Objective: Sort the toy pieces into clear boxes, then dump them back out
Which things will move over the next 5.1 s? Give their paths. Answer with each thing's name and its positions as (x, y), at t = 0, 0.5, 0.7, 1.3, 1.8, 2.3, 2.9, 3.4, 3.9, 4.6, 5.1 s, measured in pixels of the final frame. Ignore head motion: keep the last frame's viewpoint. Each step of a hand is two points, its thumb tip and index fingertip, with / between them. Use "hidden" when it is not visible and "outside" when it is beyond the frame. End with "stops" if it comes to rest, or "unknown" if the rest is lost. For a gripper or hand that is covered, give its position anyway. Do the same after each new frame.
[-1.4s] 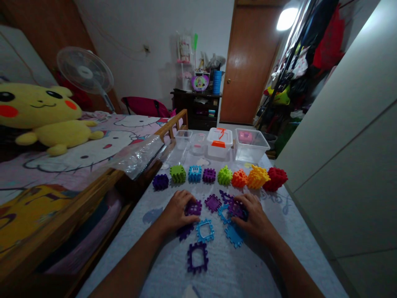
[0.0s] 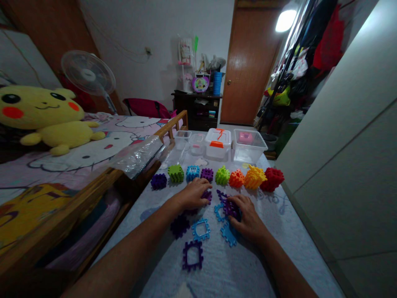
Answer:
purple patterned square piece: (191, 210) (191, 210) (191, 210) (194, 209) (201, 188) hidden hidden hidden hidden hidden hidden
purple openwork square piece: (231, 209) (230, 208) (229, 208) (229, 208) (228, 209) (228, 208) (227, 209) (216, 211) stops
purple solid square piece: (207, 197) (203, 194) (193, 200) (194, 204) (201, 184) (210, 172) (207, 171) stops
dark violet solid square piece: (180, 226) (180, 226) (180, 226) (180, 226) (180, 226) (180, 226) (180, 226) (179, 225) (175, 209) (169, 214) (169, 214)
dark violet square frame piece: (192, 255) (192, 255) (192, 255) (192, 255) (192, 255) (192, 255) (192, 255) (192, 255) (192, 255) (192, 256) (188, 241)
left hand: (207, 202)/(214, 190) (202, 204)/(210, 191) (190, 207)/(199, 194) (193, 215)/(198, 201) (201, 194)/(205, 180) (209, 179)/(210, 171) (198, 180)/(203, 170) (179, 239)/(184, 214) (174, 212)/(180, 203) (189, 280)/(195, 238) (183, 242)/(183, 250)

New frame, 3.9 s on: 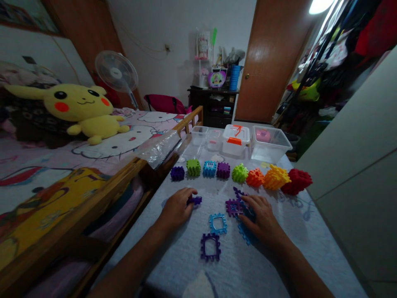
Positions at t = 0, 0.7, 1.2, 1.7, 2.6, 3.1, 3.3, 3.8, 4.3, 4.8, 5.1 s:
dark violet solid square piece: (194, 201) (188, 205) (188, 205) (188, 205) (190, 205) (190, 203) (188, 204) (187, 205) (177, 170) (178, 170) hidden
dark violet square frame piece: (210, 247) (210, 248) (206, 233) (197, 231) (190, 202) (190, 201) (189, 202) (187, 203) (177, 167) stops
left hand: (191, 204)/(197, 196) (207, 270)/(213, 232) (202, 233)/(201, 241) (197, 245)/(199, 220) (186, 212)/(195, 198) (189, 211)/(192, 198) (188, 213)/(191, 198) (186, 212)/(190, 198) (178, 174)/(180, 165) (178, 177)/(181, 165) (195, 187)/(197, 176)
right hand: (241, 214)/(239, 198) (242, 213)/(239, 199) (244, 212)/(242, 199) (253, 203)/(252, 195) (253, 204)/(251, 195) (252, 204)/(251, 195) (252, 205)/(251, 195) (252, 205)/(251, 195) (253, 205)/(252, 195) (253, 205)/(251, 195) (260, 203)/(257, 202)

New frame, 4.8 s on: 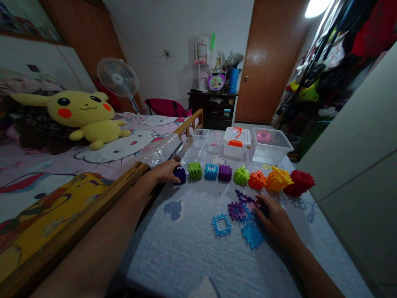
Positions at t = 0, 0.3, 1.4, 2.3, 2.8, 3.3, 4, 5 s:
purple openwork square piece: (237, 211) (237, 211) (226, 172) stops
dark violet triangle piece: (243, 197) (243, 197) (243, 197) (245, 198) (234, 196) (224, 195) (177, 170) (179, 172)
left hand: (179, 181)/(182, 169) (197, 191)/(198, 179) (223, 180)/(228, 168) (236, 186)/(244, 185) unknown
right hand: (256, 207)/(253, 198) (263, 206)/(260, 204) (256, 208)/(252, 205) (259, 205)/(255, 203) (263, 205)/(258, 203) (269, 200)/(266, 196) (264, 202)/(262, 197) (247, 219)/(241, 206)

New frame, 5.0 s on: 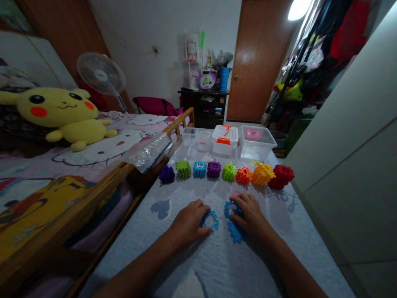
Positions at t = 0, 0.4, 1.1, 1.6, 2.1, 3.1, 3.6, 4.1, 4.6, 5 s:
light blue square frame piece: (210, 220) (209, 221) (201, 210) (202, 209) (201, 210) (201, 211) stops
light blue square frame piece: (232, 210) (231, 198) (228, 205) (228, 205) (228, 205) (228, 205) (228, 205) (227, 207) (227, 207) (200, 212)
light blue solid square piece: (236, 231) (236, 231) (236, 231) (236, 231) (238, 225) (256, 201) (249, 207) (229, 203) (229, 204) (202, 209)
light blue solid toothed piece: hidden hidden (247, 212) (249, 207) (249, 208) (249, 208) (247, 210) (227, 205) (227, 205) (200, 211)
left hand: (210, 231)/(211, 215) (210, 231)/(209, 215) (203, 226)/(201, 212) (208, 221)/(210, 201) (204, 202)/(203, 198) (197, 197)/(199, 197) (197, 198)/(199, 197) (197, 198)/(199, 197) (196, 198)/(199, 197) (193, 193)/(197, 193)
right hand: (234, 213)/(228, 201) (234, 199)/(230, 198) (249, 204)/(245, 197) (249, 217)/(244, 200) (242, 230)/(233, 225) (253, 204)/(255, 192) (246, 212)/(247, 201) (227, 212)/(226, 197) (228, 211)/(226, 199) (204, 219)/(200, 203)

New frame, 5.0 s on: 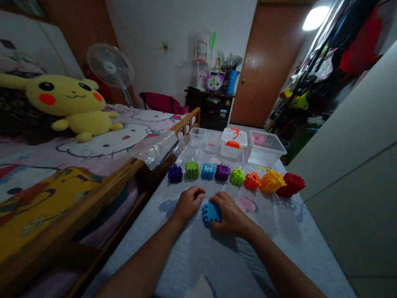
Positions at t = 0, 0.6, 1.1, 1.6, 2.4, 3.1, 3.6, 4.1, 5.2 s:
light blue solid square piece: (212, 212) (209, 212) (210, 164) stops
left hand: (203, 195)/(206, 195) (202, 194)/(205, 193) (201, 194)/(205, 192) (201, 194)/(205, 193) (201, 195)/(205, 194) (203, 195)/(205, 194) (204, 198)/(207, 199) (178, 154)/(183, 152) (187, 158)/(188, 151)
right hand: (214, 222)/(210, 205) (211, 220)/(209, 206) (209, 171)/(210, 159) (207, 172)/(208, 161) (209, 168)/(211, 152) (226, 218)/(224, 208) (228, 209)/(227, 208) stops

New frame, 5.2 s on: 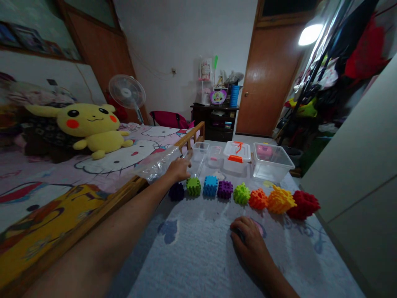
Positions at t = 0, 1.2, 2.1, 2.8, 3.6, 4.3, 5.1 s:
clear hinged clamshell box: (196, 165) (188, 158) (217, 235) (219, 251) (224, 255) (228, 252) (228, 254)
left hand: (188, 174)/(190, 167) (195, 163)/(181, 150) (217, 291)/(206, 224) (210, 295)/(208, 239) outside/(212, 237) (210, 219)/(210, 199) (204, 213)/(206, 200)
right hand: (235, 233)/(230, 231) (235, 233)/(231, 232) (247, 226)/(240, 217) (242, 223)/(239, 209) (247, 225)/(245, 210) (259, 220)/(256, 206) (261, 226)/(256, 212)

